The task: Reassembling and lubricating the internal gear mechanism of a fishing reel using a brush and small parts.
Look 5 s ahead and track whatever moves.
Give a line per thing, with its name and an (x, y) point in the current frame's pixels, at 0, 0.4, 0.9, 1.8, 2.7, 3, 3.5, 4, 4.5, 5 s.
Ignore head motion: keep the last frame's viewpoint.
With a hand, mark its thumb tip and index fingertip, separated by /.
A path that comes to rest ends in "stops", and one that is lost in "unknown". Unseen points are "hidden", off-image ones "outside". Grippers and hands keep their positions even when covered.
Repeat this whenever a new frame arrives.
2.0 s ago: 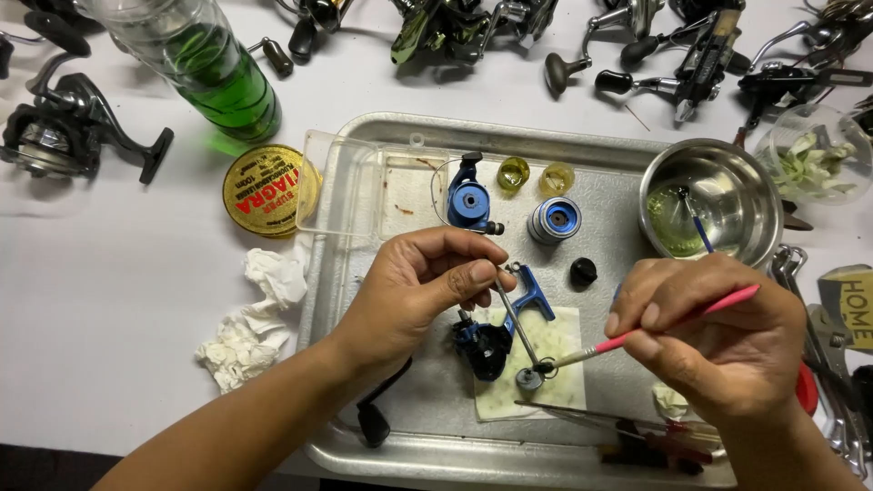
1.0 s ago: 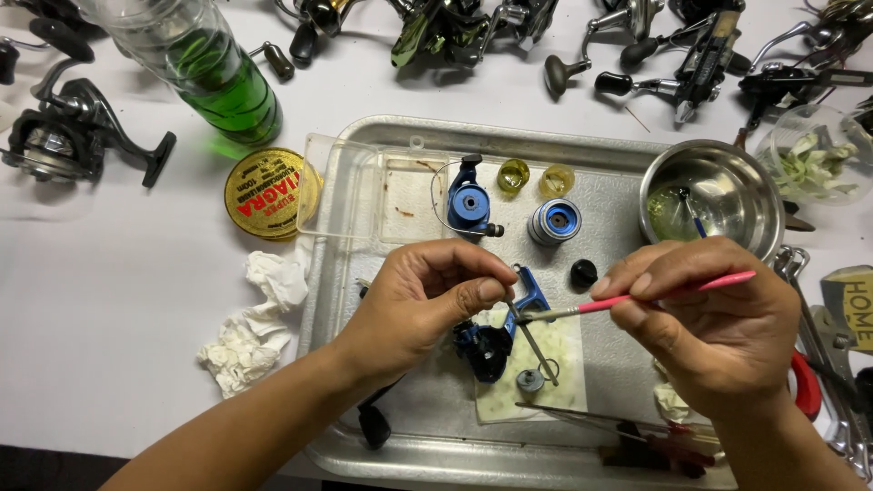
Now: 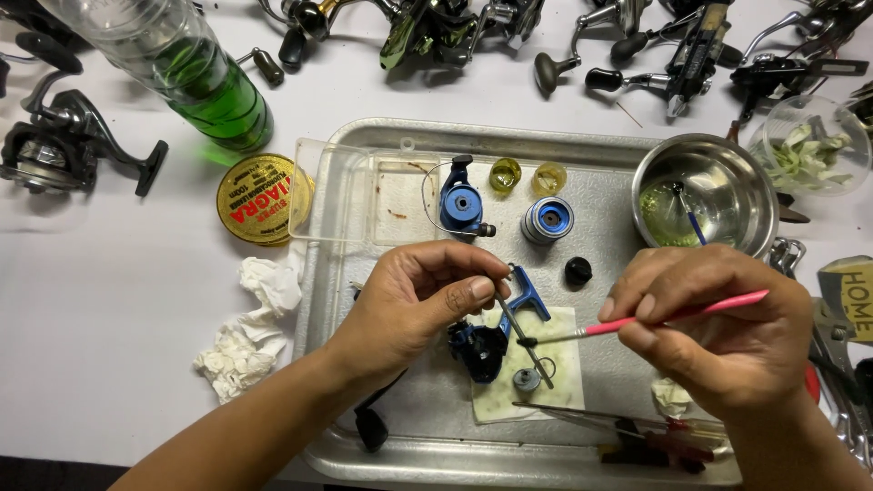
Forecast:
pink-handled brush: (641, 319) (644, 307) (629, 323) (639, 368) (651, 356) (651, 355) (632, 328) (638, 363) (636, 341) (638, 351)
left hand: (494, 287)/(506, 275) (497, 295)/(512, 281) (492, 290)/(509, 278) (484, 279)/(496, 267) (484, 283)/(497, 269) (486, 282)/(496, 268) (493, 291)/(499, 280) (492, 286)/(497, 275) (495, 293)/(489, 285) (495, 294)/(484, 289)
right hand: (623, 330)/(650, 322) (624, 318)/(648, 306) (608, 333)/(628, 325) (627, 375)/(646, 370) (633, 367)/(653, 359) (626, 367)/(648, 356) (606, 343)/(627, 328) (611, 375)/(628, 366) (603, 352)/(626, 344) (598, 360)/(628, 353)

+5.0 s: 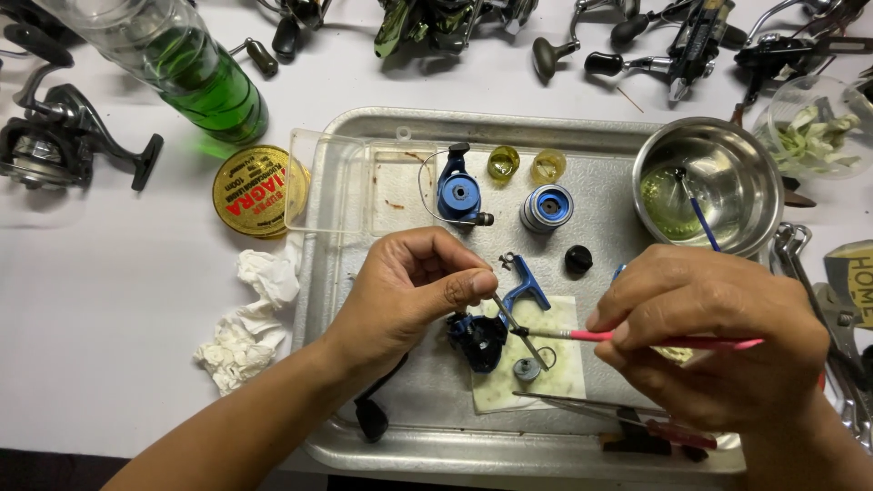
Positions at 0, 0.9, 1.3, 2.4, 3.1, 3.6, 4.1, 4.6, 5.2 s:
pink-handled brush: (636, 338) (524, 66) (449, 118) (442, 142) stops
thin metal shaft: (518, 329) (506, 356) (494, 361) (457, 294) (446, 276) (452, 273) (456, 280) (460, 291) (461, 295)
blue and black reel body: (482, 338) (482, 338) (482, 338) (482, 338) (484, 344) (505, 360) (501, 372) stops
left hand: (491, 284)/(480, 278) (487, 315)/(486, 300) (485, 320)/(486, 307) (436, 246)/(430, 241) (424, 220)/(419, 217) (431, 222)/(427, 217) (444, 232)/(436, 228) (449, 239)/(441, 232) (456, 244)/(445, 240)
right hand: (595, 348)/(625, 340) (506, 76)/(489, 16) (443, 125)/(429, 109) (551, 193)/(545, 177) (522, 304)/(505, 303) (559, 333)/(528, 316) (565, 337)/(528, 325) (557, 340)/(529, 329) (556, 344)/(527, 332)

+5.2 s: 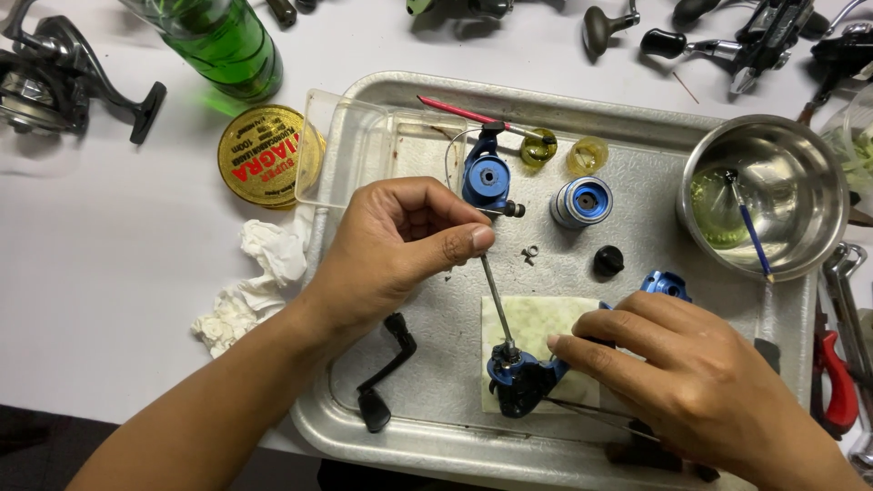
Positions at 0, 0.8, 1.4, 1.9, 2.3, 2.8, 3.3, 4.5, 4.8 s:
thin metal shaft: (495, 296) (500, 305) (509, 315) (513, 320) (515, 320) (516, 321) (518, 323) (562, 224) (525, 189)
blue and black reel body: (522, 382) (524, 387) (528, 395) (531, 396) (531, 393) (532, 392) (533, 389) (554, 314) (533, 295)
left hand: (495, 239)/(482, 232) (501, 252)/(491, 242) (513, 276)/(518, 255) (518, 284)/(512, 266) (518, 285)/(514, 268) (521, 295)/(516, 276) (521, 298)/(519, 279) (513, 297)/(546, 276) (494, 276)/(538, 254)
right hand: (593, 357)/(560, 340) (595, 362)/(563, 344) (577, 366)/(562, 347) (579, 363)/(564, 347) (581, 365)/(562, 345) (580, 362)/(566, 343) (583, 360)/(567, 341) (611, 302)/(606, 279) (593, 268)/(584, 238)

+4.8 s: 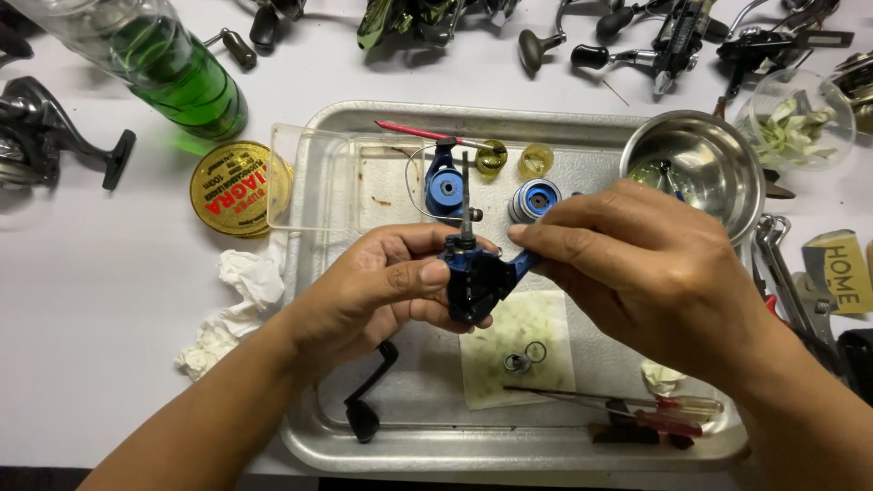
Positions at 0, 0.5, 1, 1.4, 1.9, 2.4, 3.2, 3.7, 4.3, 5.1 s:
thin metal shaft: (465, 194) (417, 160) (423, 163) (420, 165) (422, 168) (426, 174) (431, 174) stops
blue and black reel body: (479, 284) (451, 244) (457, 249) (450, 252) (450, 257) (451, 260) (455, 261) stops
small gray gear: (516, 364) (516, 364) (516, 364) (512, 365) (495, 317) stops
tiny metal pin: hidden hidden hidden hidden hidden hidden hidden (565, 333) (556, 353) (555, 365)
left hand: (445, 272)/(490, 251) (417, 241)/(457, 218) (422, 244)/(460, 222) (417, 246)/(453, 221) (413, 252)/(458, 223) (418, 254)/(452, 237) (423, 255)/(455, 236) (427, 250)/(466, 226) stops
right hand: (531, 256)/(519, 231) (871, 146)/(841, 166) (682, 302)/(675, 302) (516, 361)/(520, 355) (495, 326)/(495, 311) (496, 358)/(511, 357) (536, 364)/(534, 362) (576, 342)/(560, 320) (560, 363)/(548, 338) (556, 372)/(556, 350)

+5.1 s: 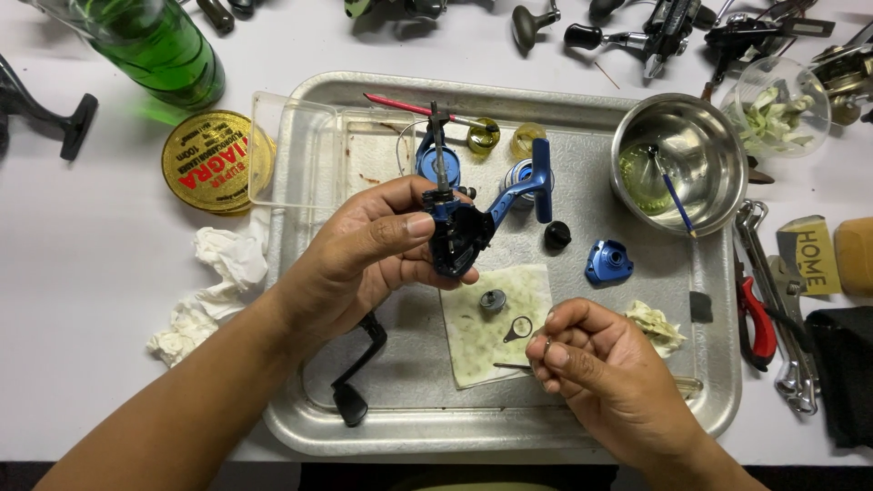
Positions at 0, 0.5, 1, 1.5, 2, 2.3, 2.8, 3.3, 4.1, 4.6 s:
thin metal shaft: (438, 143) (446, 171) (447, 178) (451, 180) (459, 186) (456, 186) (455, 180) stops
blue and black reel body: (461, 235) (467, 255) (464, 261) (465, 263) (465, 265) (464, 262) (462, 255) stops
tiny metal pin: (548, 344) (547, 334) (502, 301) (470, 290) (472, 288) (471, 283) hidden hidden (471, 274) hidden
left hand: (431, 225)/(467, 205) (446, 255)/(442, 232) (451, 267)/(444, 242) (452, 272)/(451, 242) (456, 279)/(452, 245) (456, 281)/(447, 238) (454, 277)/(452, 231) (456, 274)/(449, 235) (456, 265)/(451, 234) (457, 264)/(451, 236)
right hand: (550, 350)/(549, 329) (555, 345)/(549, 332) (515, 312)/(546, 289) (482, 293)/(512, 273) (482, 288)/(513, 282) (477, 285)/(515, 286) (471, 277)/(513, 289) (474, 279)/(497, 275) (478, 281)/(533, 291) (475, 277)/(509, 278)

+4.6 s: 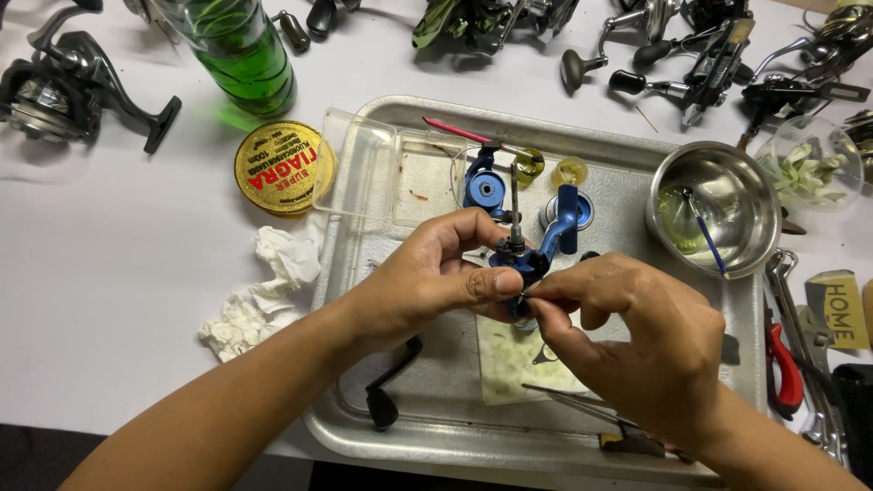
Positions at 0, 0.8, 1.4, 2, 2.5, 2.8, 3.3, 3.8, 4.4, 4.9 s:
pink-handled brush: (476, 138) (476, 138) (476, 138) (476, 138) (476, 138) (476, 138) (440, 129) (560, 49) (565, 125) (579, 121)
thin metal shaft: (514, 200) (520, 205) (554, 237) (550, 252) (551, 249) (555, 270) (550, 278) (553, 271) (553, 262) (551, 256)
blue and black reel body: (520, 270) (528, 278) (534, 310) (531, 307) (527, 308) (519, 325) (511, 328) (512, 324) (513, 320) (513, 317)
left hand: (515, 282)/(505, 256) (511, 277)/(512, 258) (518, 287)/(545, 285) (520, 284)/(547, 283) (514, 286)/(526, 277) (515, 298)/(527, 293) (507, 301)/(523, 293) (514, 301)/(523, 296) (514, 293)/(522, 290) (514, 290)/(519, 286)
right hand: (531, 296)/(567, 299) (561, 304)/(607, 291) (577, 213)/(562, 206) (564, 230)/(563, 232) (691, 150)/(658, 143) (581, 131)/(576, 124) (454, 132)/(463, 136) (559, 40)/(567, 29) (547, 141)/(562, 123) (568, 127)/(579, 110)

